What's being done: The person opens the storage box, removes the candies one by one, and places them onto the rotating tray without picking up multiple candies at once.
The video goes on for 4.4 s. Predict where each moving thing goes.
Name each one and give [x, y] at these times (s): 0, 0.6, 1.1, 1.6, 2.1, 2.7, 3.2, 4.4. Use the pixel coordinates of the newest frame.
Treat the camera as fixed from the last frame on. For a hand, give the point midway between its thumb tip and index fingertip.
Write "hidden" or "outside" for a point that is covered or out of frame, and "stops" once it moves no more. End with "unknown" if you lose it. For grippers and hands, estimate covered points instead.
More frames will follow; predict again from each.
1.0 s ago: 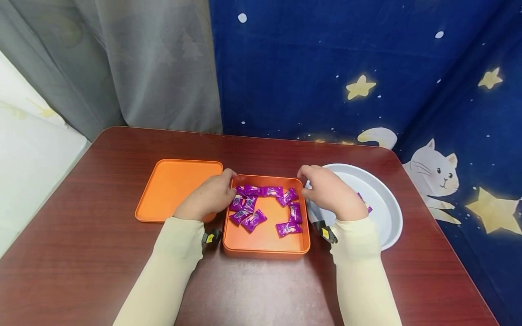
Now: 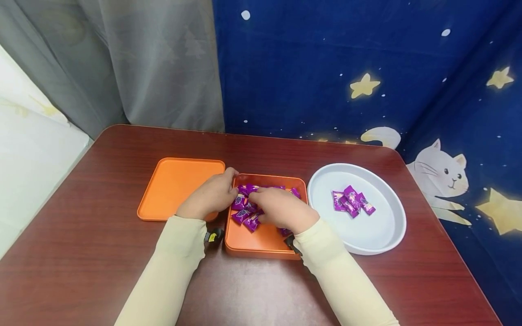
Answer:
purple wrapped candy: [253, 222] [254, 221] [258, 213] [259, 213] [258, 209] [268, 198] [284, 190] [322, 180]
right hand: [250, 214] [252, 224] [251, 214] [251, 213] [251, 211] [259, 202] [274, 195] [313, 184]

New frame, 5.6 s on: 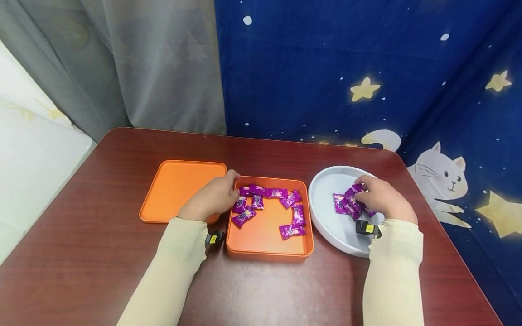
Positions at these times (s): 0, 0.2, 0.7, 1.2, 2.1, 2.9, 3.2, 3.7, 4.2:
right hand: [351, 193] [350, 193] [350, 194] [352, 193] [320, 183] [279, 191] [271, 194] [265, 200] [264, 204]

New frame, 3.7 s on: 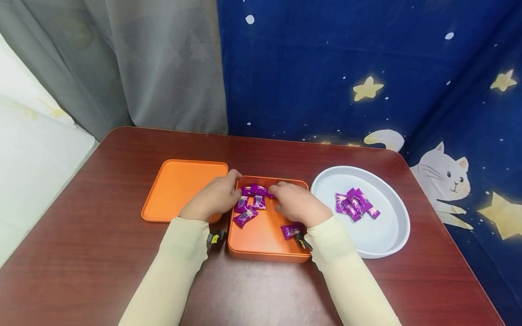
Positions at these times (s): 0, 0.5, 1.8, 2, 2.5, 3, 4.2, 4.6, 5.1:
purple wrapped candy: [272, 194] [272, 201] [272, 210] [271, 210] [274, 205] [278, 202] [312, 185] [324, 185] [346, 189]
right hand: [267, 200] [265, 203] [265, 216] [265, 215] [268, 208] [270, 206] [303, 189] [317, 188] [340, 191]

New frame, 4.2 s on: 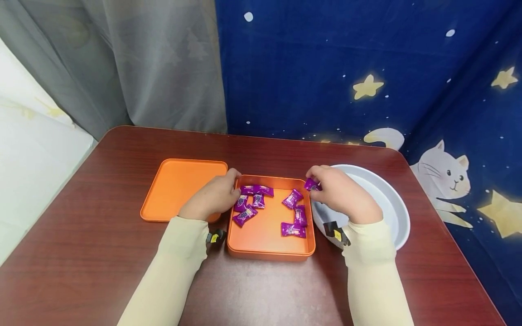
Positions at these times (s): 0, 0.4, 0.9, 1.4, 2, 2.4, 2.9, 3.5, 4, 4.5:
purple wrapped candy: [312, 184] [324, 183] [346, 187] [354, 191] stops
right hand: [303, 188] [317, 187] [340, 190] [349, 193] [349, 193] [350, 192] [344, 185] [307, 188] [278, 195] [274, 198]

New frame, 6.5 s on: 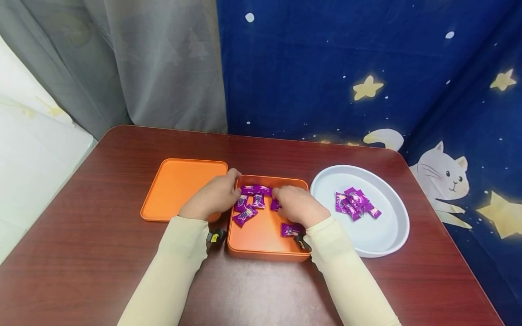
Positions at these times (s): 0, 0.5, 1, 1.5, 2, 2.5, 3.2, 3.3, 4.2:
purple wrapped candy: [277, 205] [277, 200] [279, 195] [290, 189] [316, 182] [341, 183] [347, 188] [345, 189] [332, 183]
right hand: [272, 207] [271, 203] [271, 199] [282, 193] [306, 186] [334, 186] [344, 191] [345, 191] [348, 197]

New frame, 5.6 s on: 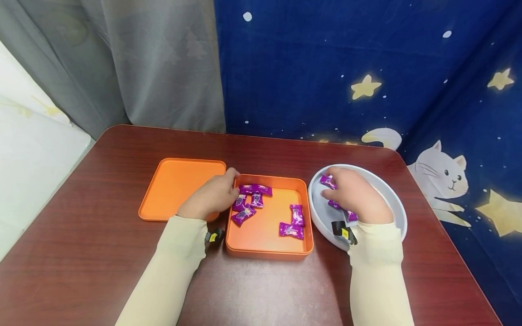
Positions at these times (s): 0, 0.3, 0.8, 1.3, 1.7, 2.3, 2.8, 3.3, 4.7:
purple wrapped candy: [297, 215] [297, 215] [297, 215] [297, 215] hidden hidden hidden [279, 211] [274, 206]
right hand: [319, 187] [299, 186] [272, 194] [269, 200] [268, 202] [264, 202] [266, 200] [270, 205] [267, 211]

